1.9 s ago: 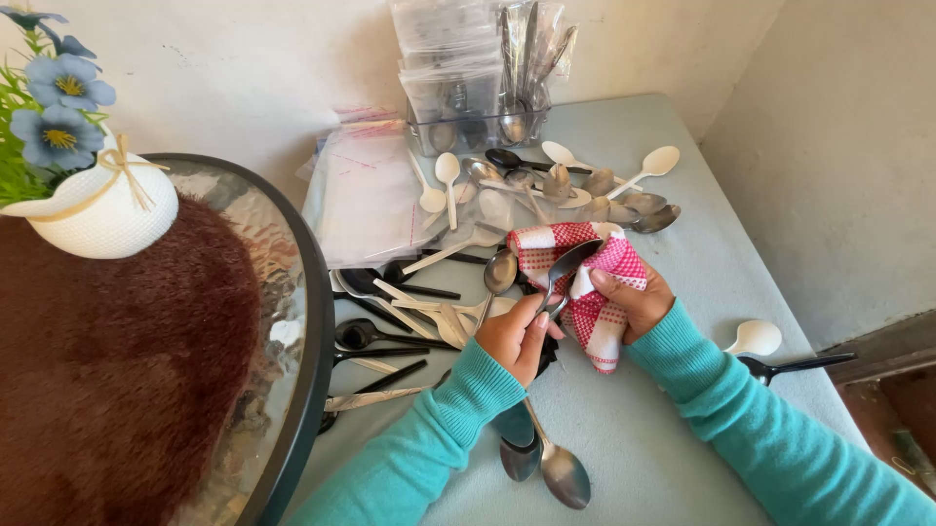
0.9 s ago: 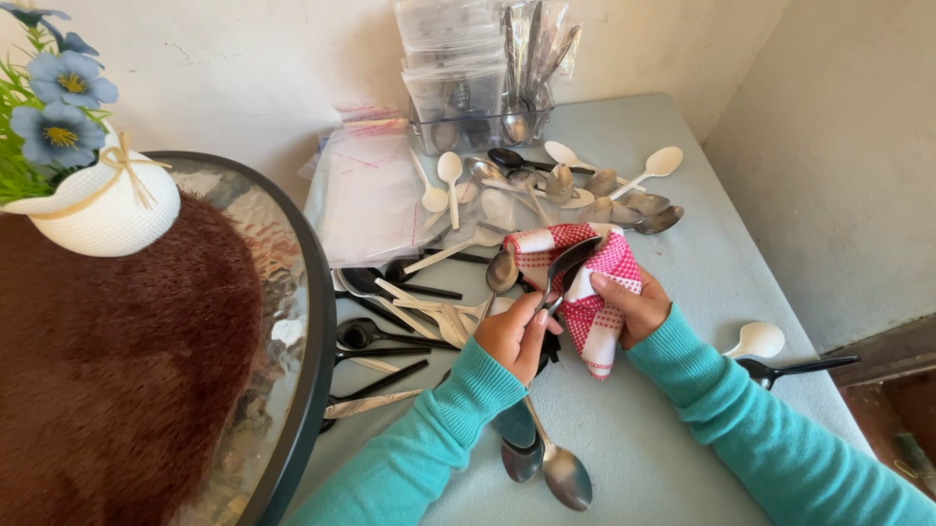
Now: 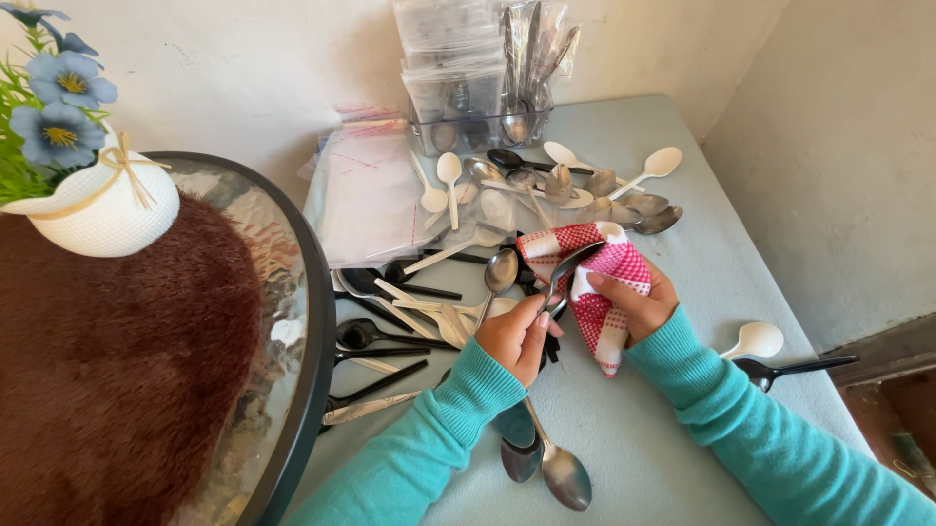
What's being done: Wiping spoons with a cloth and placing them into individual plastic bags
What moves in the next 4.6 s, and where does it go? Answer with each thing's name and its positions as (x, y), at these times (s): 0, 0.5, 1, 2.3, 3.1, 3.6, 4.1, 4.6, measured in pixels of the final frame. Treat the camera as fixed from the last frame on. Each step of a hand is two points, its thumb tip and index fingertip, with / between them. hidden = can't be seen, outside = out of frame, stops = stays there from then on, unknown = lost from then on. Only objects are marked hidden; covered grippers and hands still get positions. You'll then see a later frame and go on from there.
red and white checkered cloth: (597, 285) (597, 284) (603, 282) (563, 276) (596, 275) (617, 271) (637, 250) (587, 293)
pair of metal spoons: (557, 285) (556, 286) (556, 286) hidden (560, 320) (570, 298) (542, 274) (563, 288)
left hand: (540, 314)/(559, 299) (541, 315)/(559, 301) (539, 316)/(558, 301) (543, 326)/(556, 310) (554, 334)/(569, 314) (553, 328)/(568, 310) (523, 305)/(540, 287) (543, 325)/(557, 305)
right hand: (588, 276)/(597, 264) (588, 278)/(598, 263) (588, 279)/(602, 258) (560, 330)/(569, 274) (598, 280)/(619, 255) (639, 252)/(638, 248) (684, 221)/(646, 223) (577, 289)/(584, 279)

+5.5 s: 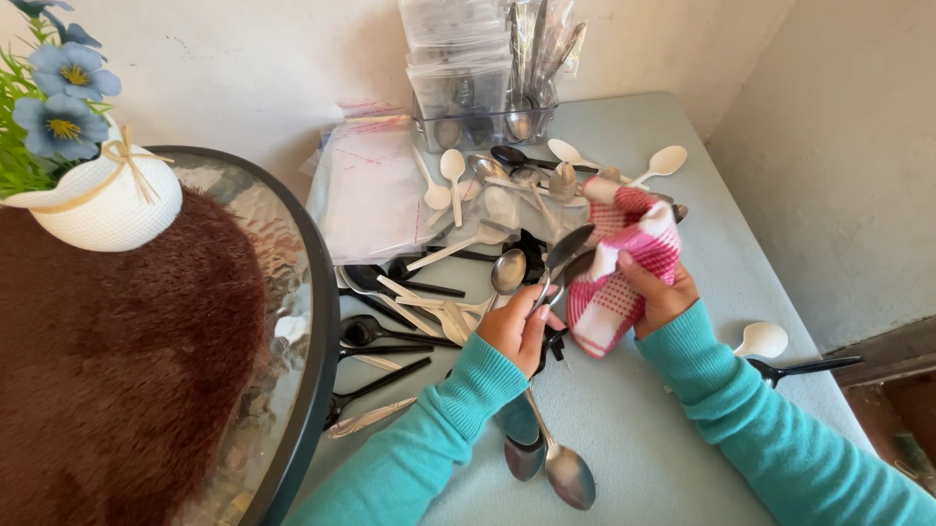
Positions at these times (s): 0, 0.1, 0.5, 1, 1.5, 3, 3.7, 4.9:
red and white checkered cloth: (623, 263) (635, 255) (602, 252) (581, 271) (594, 264) (601, 267) (589, 275) (642, 243)
pair of metal spoons: (554, 275) (549, 272) (548, 271) (542, 267) (570, 295) stops
left hand: (541, 308)/(555, 290) (532, 303)/(547, 286) (532, 302)/(548, 285) (526, 298)/(538, 280) (554, 321)/(566, 315) stops
right hand: (613, 249)/(623, 244) (629, 240)/(637, 241) (651, 245)/(626, 231) (597, 320)/(589, 240) (583, 301)/(598, 258) (580, 299)/(591, 262) (575, 307)/(586, 270) (629, 266)/(631, 247)

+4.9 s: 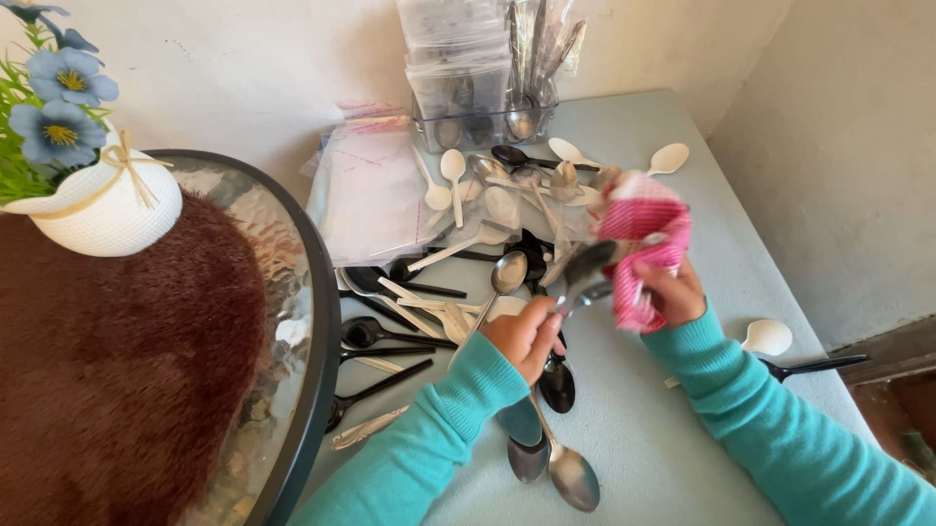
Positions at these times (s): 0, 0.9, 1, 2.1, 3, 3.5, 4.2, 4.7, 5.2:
red and white checkered cloth: (643, 241) (615, 263) (618, 263) (602, 272) (609, 259) (608, 255) (611, 253) (608, 256) (627, 247)
pair of metal spoons: (572, 291) (580, 306) (580, 304) (553, 275) (565, 284) stops
left hand: (557, 322)/(560, 313) (564, 337)/(568, 322) (565, 338)/(570, 321) (542, 304)/(554, 297) (552, 321)/(563, 310) stops
right hand: (630, 264)/(632, 245) (619, 285)/(620, 253) (617, 287)/(619, 251) (595, 293)/(603, 233) (578, 290)/(597, 253) (578, 292)/(597, 256) (586, 289)/(604, 258) (581, 290)/(596, 262) (600, 267)/(603, 261)

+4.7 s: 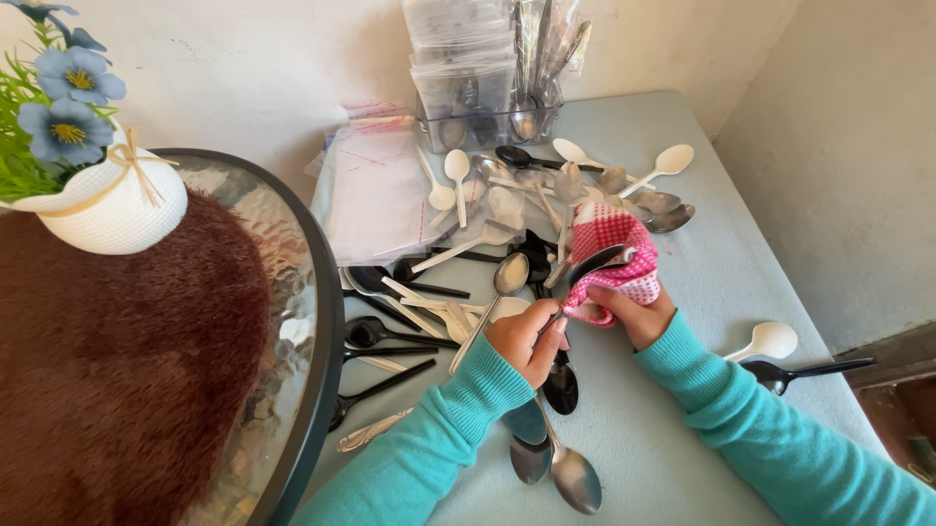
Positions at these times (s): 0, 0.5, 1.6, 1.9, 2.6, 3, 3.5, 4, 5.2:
red and white checkered cloth: (613, 257) (632, 248) (629, 249) (614, 258) (605, 256) (613, 257) (605, 243) (644, 233) (628, 238)
right hand: (586, 291)/(600, 263) (605, 268)/(607, 262) (610, 272)/(611, 268) (601, 276)/(605, 270) (594, 295)/(592, 273) (600, 298)/(600, 282) (589, 301)/(587, 285) (622, 267)/(633, 244) (608, 275)/(607, 262)

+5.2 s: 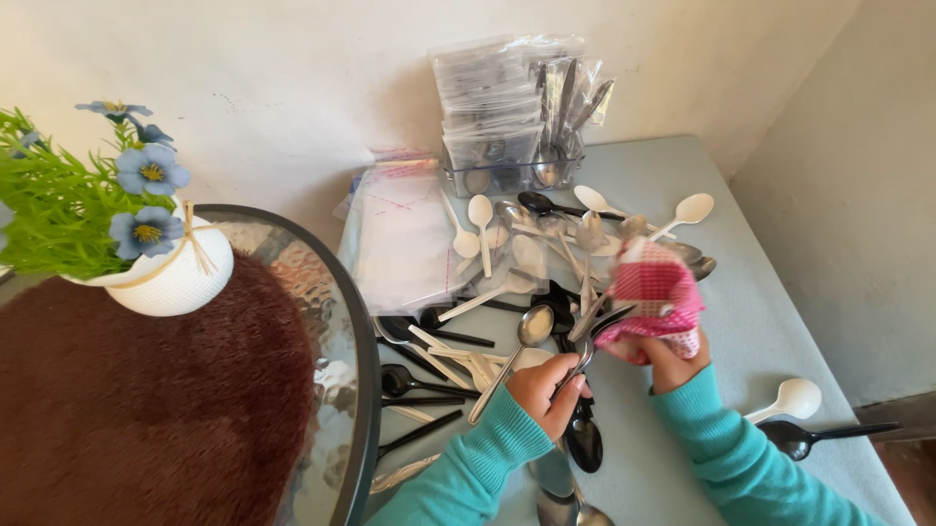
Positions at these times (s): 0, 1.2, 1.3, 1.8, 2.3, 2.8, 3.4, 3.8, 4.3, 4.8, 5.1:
red and white checkered cloth: (652, 298) (635, 308) (653, 301) (643, 308) (636, 322) (690, 302) (649, 295) (616, 307) (612, 315) (612, 317) (637, 304)
pair of metal spoons: (586, 348) (584, 344) (585, 344) (591, 353) (595, 359) (588, 338) (595, 351) (602, 361) (604, 378) stops
left hand: (579, 381)/(587, 365) (579, 375)/(584, 358) (581, 377)/(585, 359) (584, 383)/(587, 368) (588, 389)/(594, 382) (579, 369)/(590, 360) (588, 380)/(580, 403) (593, 386)/(601, 400) (597, 400)/(597, 402) (599, 402)/(592, 406) (600, 402)/(605, 401)
right hand: (633, 333)/(632, 320) (618, 336)/(620, 319) (629, 326)/(638, 310) (621, 342)/(627, 323) (624, 342)/(627, 329) (660, 330)/(656, 318) (638, 348)/(637, 328) (629, 340)/(610, 342) (615, 390)/(611, 347) (616, 385)/(611, 352) (629, 336)/(620, 328)

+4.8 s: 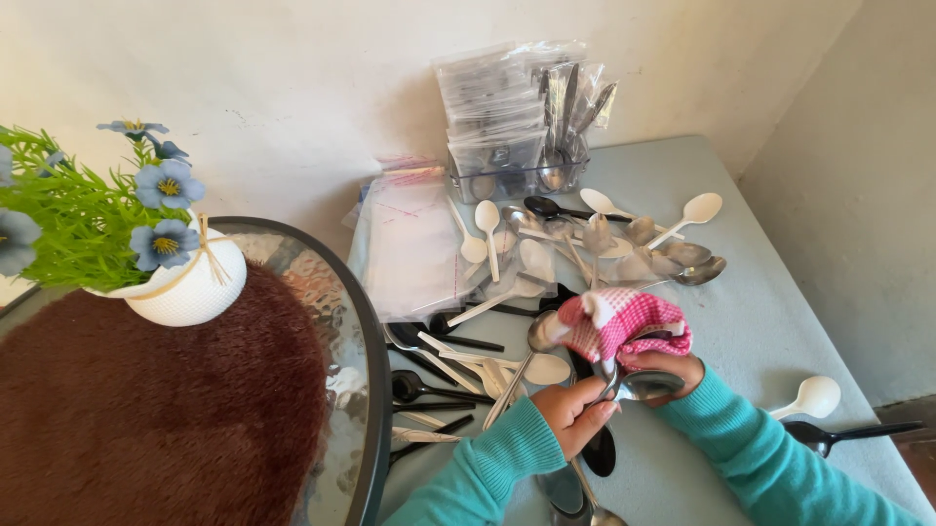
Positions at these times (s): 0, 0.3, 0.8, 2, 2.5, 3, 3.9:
red and white checkered cloth: (622, 321) (647, 308) (661, 295) (678, 319) stops
pair of metal spoons: (614, 383) (616, 381) (616, 375) (568, 369) (603, 343) (641, 286) (633, 282)
left hand: (610, 407)/(603, 411) (611, 408)/(616, 406) (609, 403)/(617, 402) (588, 391)/(593, 373) (601, 388)/(604, 345) (583, 361)/(584, 351) (535, 270)/(531, 252)
right hand: (628, 390)/(622, 357) (640, 340)/(631, 333) (648, 329)/(640, 317) (584, 428)/(572, 410) (600, 386)/(584, 371) (638, 328)/(628, 324) (633, 322)/(623, 318)

